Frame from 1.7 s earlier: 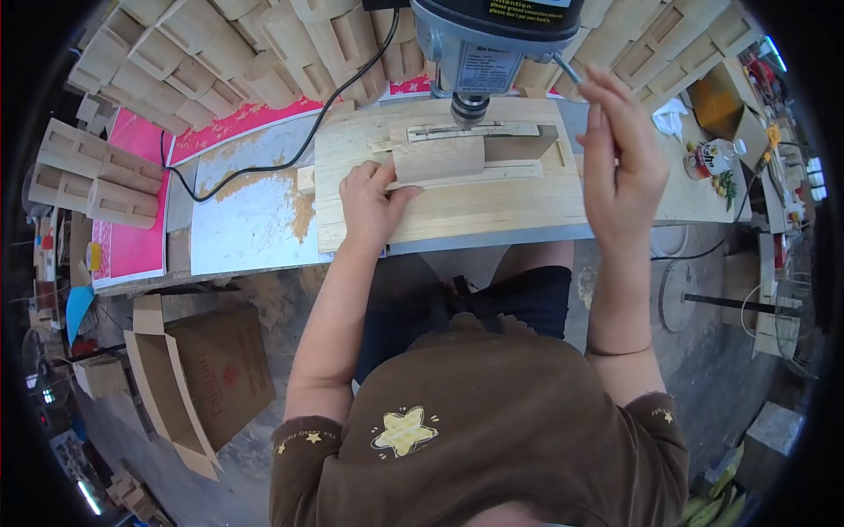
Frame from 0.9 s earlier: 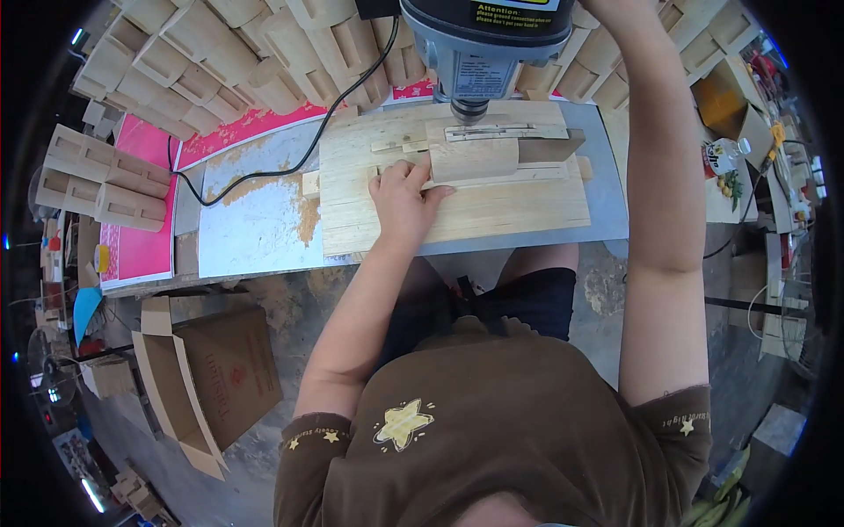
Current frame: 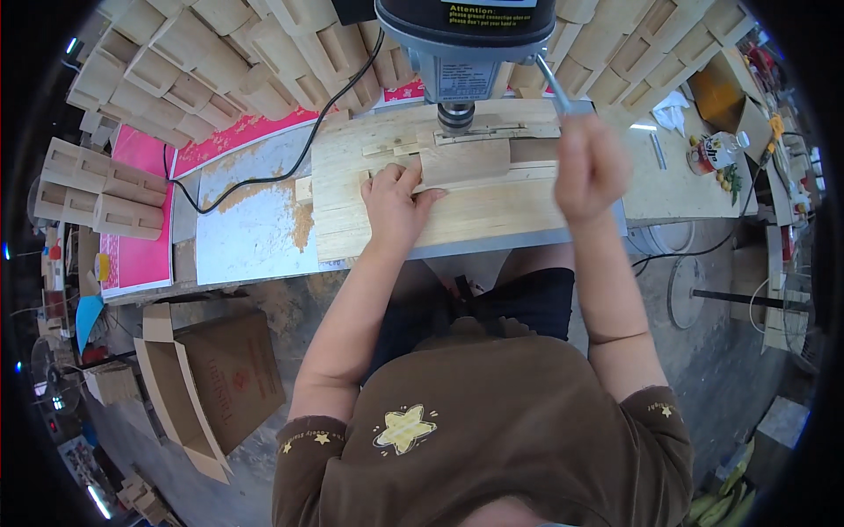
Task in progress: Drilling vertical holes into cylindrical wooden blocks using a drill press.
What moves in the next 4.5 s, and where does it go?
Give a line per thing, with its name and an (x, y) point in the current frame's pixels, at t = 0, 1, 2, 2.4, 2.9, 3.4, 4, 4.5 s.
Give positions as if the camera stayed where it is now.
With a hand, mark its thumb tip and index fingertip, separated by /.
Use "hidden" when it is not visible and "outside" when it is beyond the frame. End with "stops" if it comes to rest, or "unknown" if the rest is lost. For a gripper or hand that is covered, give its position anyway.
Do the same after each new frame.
slotted wooden cylinder: (464, 154) (343, 240) (462, 195) (434, 153) (435, 156) (431, 156) (479, 148) (465, 151)
wooden sliding jig: (506, 161) (475, 218) (499, 199) (478, 157) (483, 160) (480, 159) (519, 156) (506, 156)
drill press feed handle: (554, 84) hidden hidden hidden (574, 2) (548, 93) (583, 4) (551, 83)
left hand: (439, 196)/(422, 164) (327, 257)/(312, 235) (452, 240)/(425, 193) (415, 197)/(399, 162) (413, 198)/(400, 165) (410, 199)/(399, 168) (436, 190)/(426, 163) (437, 193)/(426, 156)
right hand: (557, 117)/(556, 111) (545, 208)/(550, 185) (530, 186)/(538, 153) (506, 153)/(512, 121) outside (544, 140)/(541, 126) outside (554, 129)/(548, 125)

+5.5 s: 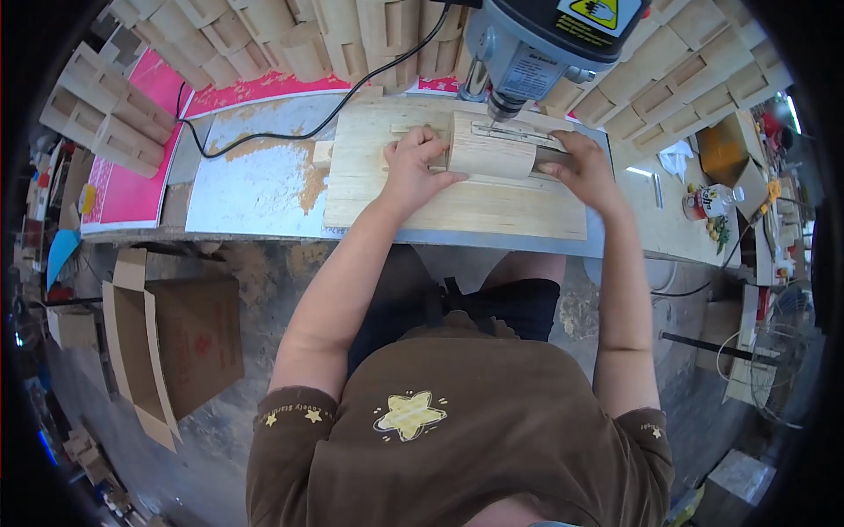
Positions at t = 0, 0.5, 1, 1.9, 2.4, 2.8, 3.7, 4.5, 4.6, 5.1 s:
slotted wooden cylinder: (492, 146) (262, 190) (220, 187) (86, 126) stops
slotted wooden cylinder: (307, 53) (307, 53) (307, 53) (307, 53) (307, 53) (295, 64) (419, 199) (476, 188) (482, 184) (458, 146)
wooden sliding jig: (525, 161) (491, 209) (488, 210) (498, 220) (493, 216) (478, 214) (503, 203) (508, 205) (516, 199) (494, 160)
left hand: (457, 184)/(447, 150) (263, 176)/(253, 167) (256, 193)/(219, 183) (98, 123)/(81, 149) (295, 72)/(258, 63) (304, 74)/(267, 71) (422, 184)/(421, 162) (434, 218)/(427, 193) (446, 221)/(433, 188) (434, 186)/(416, 144)
right hand: (552, 152)/(560, 127) (554, 210)/(558, 187) (553, 215)/(558, 192) (558, 237)/(564, 215) (549, 233)/(559, 210) (537, 230)/(547, 207) (547, 200)/(551, 175) (537, 208)/(547, 182) (541, 201)/(551, 174) (517, 157)/(528, 124)

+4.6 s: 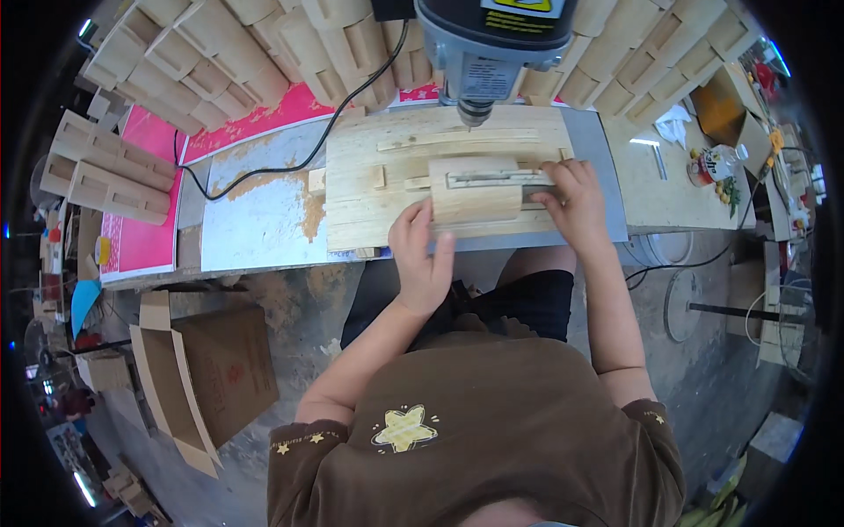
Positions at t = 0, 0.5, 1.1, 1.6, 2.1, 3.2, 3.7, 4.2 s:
slotted wooden cylinder: (475, 188) (448, 152) (442, 153) (446, 152) (472, 152) (433, 155) (455, 148) (315, 191)
wooden sliding jig: (512, 198) (486, 161) (486, 159) (491, 161) (511, 161) (505, 146) (483, 145) (481, 202)
drill press feed handle: hidden hidden (568, 21) (556, 94) (570, 17) (515, 56) (510, 2) hidden
left hand: (445, 230)/(428, 199) (432, 195)/(408, 157) (426, 192)/(417, 166) (425, 195)/(414, 163) (443, 192)/(432, 163) (426, 187)/(417, 166) (433, 179)/(429, 159) (288, 205)/(292, 196)
right hand: (539, 195)/(545, 167) (509, 154)/(515, 119) outside (549, 136)/(546, 120) outside (531, 77)/(547, 92) (521, 56)/(521, 52) (513, 195)/(532, 170)

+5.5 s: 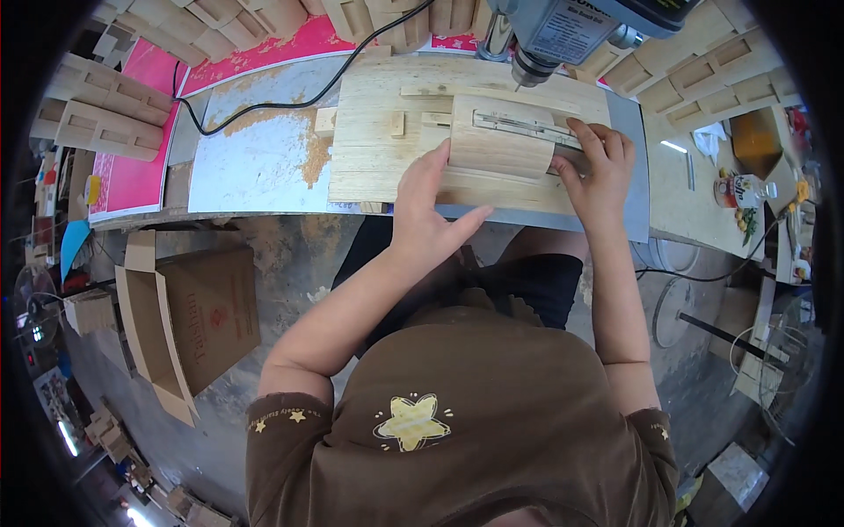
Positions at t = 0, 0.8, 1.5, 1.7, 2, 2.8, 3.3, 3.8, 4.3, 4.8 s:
slotted wooden cylinder: (501, 137) (478, 111) (479, 112) (480, 112) (473, 112) (510, 117) (501, 118) (505, 117) (368, 181) (396, 200)
wooden sliding jig: (534, 155) (521, 122) (527, 128) (528, 127) (522, 128) (552, 132) (543, 133) (547, 134) (498, 191) (492, 207)
drill press feed handle: hidden hidden (643, 69) (624, 82) (658, 64) (631, 81) (662, 47) hidden hidden hidden
left hand: (482, 211)/(445, 144) (440, 157)/(433, 119) (441, 156)/(430, 116) (442, 155)/(432, 118) (441, 157)/(430, 121) (473, 156)/(469, 120) (466, 155)/(459, 125) (476, 147)/(465, 122) (335, 222)/(316, 200) (361, 183)/(357, 208)
right hand: (555, 157)/(573, 122) (628, 75)/(667, 39) (641, 115)/(640, 103) (592, 123)/(596, 110) (678, 73)/(674, 57) (603, 124)/(607, 119) (689, 30)/(686, 26) (585, 107)/(582, 93) (548, 191)/(550, 160) (549, 201)/(546, 170)

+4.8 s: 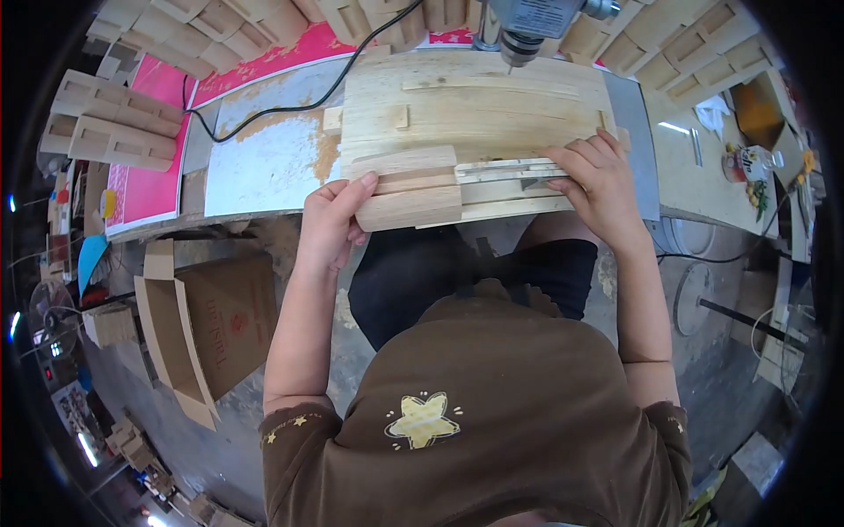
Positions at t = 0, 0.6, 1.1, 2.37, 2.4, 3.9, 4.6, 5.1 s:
slotted wooden cylinder: (406, 188) (512, 139) (486, 99) (481, 102) (479, 101) (519, 102) (307, 144) (245, 158)
wooden sliding jig: (501, 191) (548, 155) (523, 110) (526, 115) (524, 113) (557, 117) (529, 185) (520, 182)
drill press feed handle: hidden hidden hidden (614, 56) (617, 51) outside hidden hidden
left hand: (371, 172)/(369, 198) (487, 206)/(463, 134) (458, 148)/(436, 100) (449, 144)/(440, 104) (448, 144)/(437, 104) (488, 141)/(474, 102) (293, 150)/(283, 139) (262, 160)/(214, 156)
right hand: (557, 182)/(550, 151) (564, 158)/(571, 117) (545, 110)/(553, 69) (609, 99)/(610, 84) (620, 94)/(619, 80) unknown

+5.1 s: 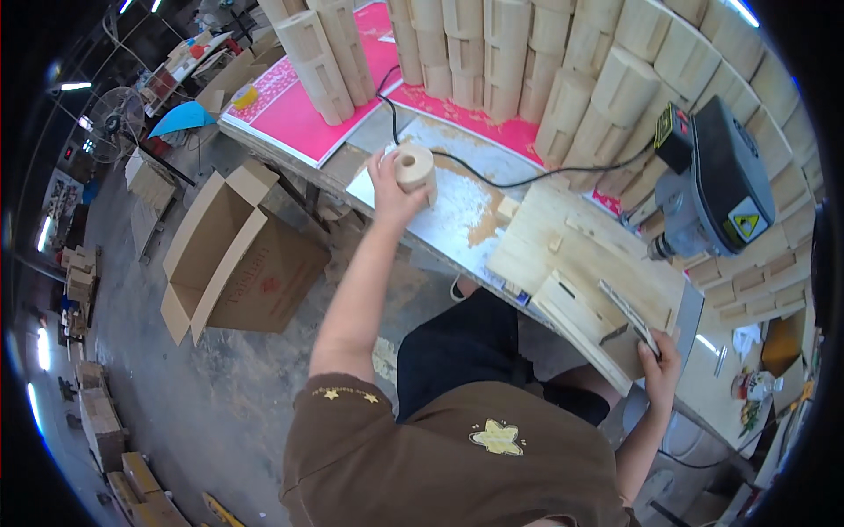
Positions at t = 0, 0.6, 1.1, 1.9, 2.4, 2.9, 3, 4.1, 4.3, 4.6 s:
slotted wooden cylinder: (303, 37) (303, 37) (303, 37) (305, 44) (299, 41) (296, 32) (296, 31) (294, 20) (293, 23) (306, 27)
slotted wooden cylinder: (413, 175) (310, 45) (278, 4) (287, 5) (283, 5) (280, 3) (279, 2) outside outside outside
wooden sliding jig: (596, 327) (592, 332) (585, 335) (592, 337) (605, 342) (607, 353) (608, 355) (622, 363) (612, 361) (602, 342)
stacked wooden cylinders: (330, 55) (330, 55) (330, 55) (323, 44) (320, 43) (319, 41) (319, 41) (321, 41) (318, 34) (319, 25)
left hand: (422, 187)/(392, 153) (324, 59)/(300, 51) (297, 4)/(268, 11) (381, 89)/(318, 102) (372, 87)/(314, 102) (369, 81)/(312, 90) unknown
right hand: (642, 346)/(647, 334) (635, 365)/(643, 354) (629, 374)/(638, 361) (634, 371)/(640, 354) (645, 371)/(651, 359) (647, 379)/(657, 368) (648, 381)/(658, 370) (655, 388)/(657, 380) (650, 388)/(654, 379) (641, 381)/(648, 364)

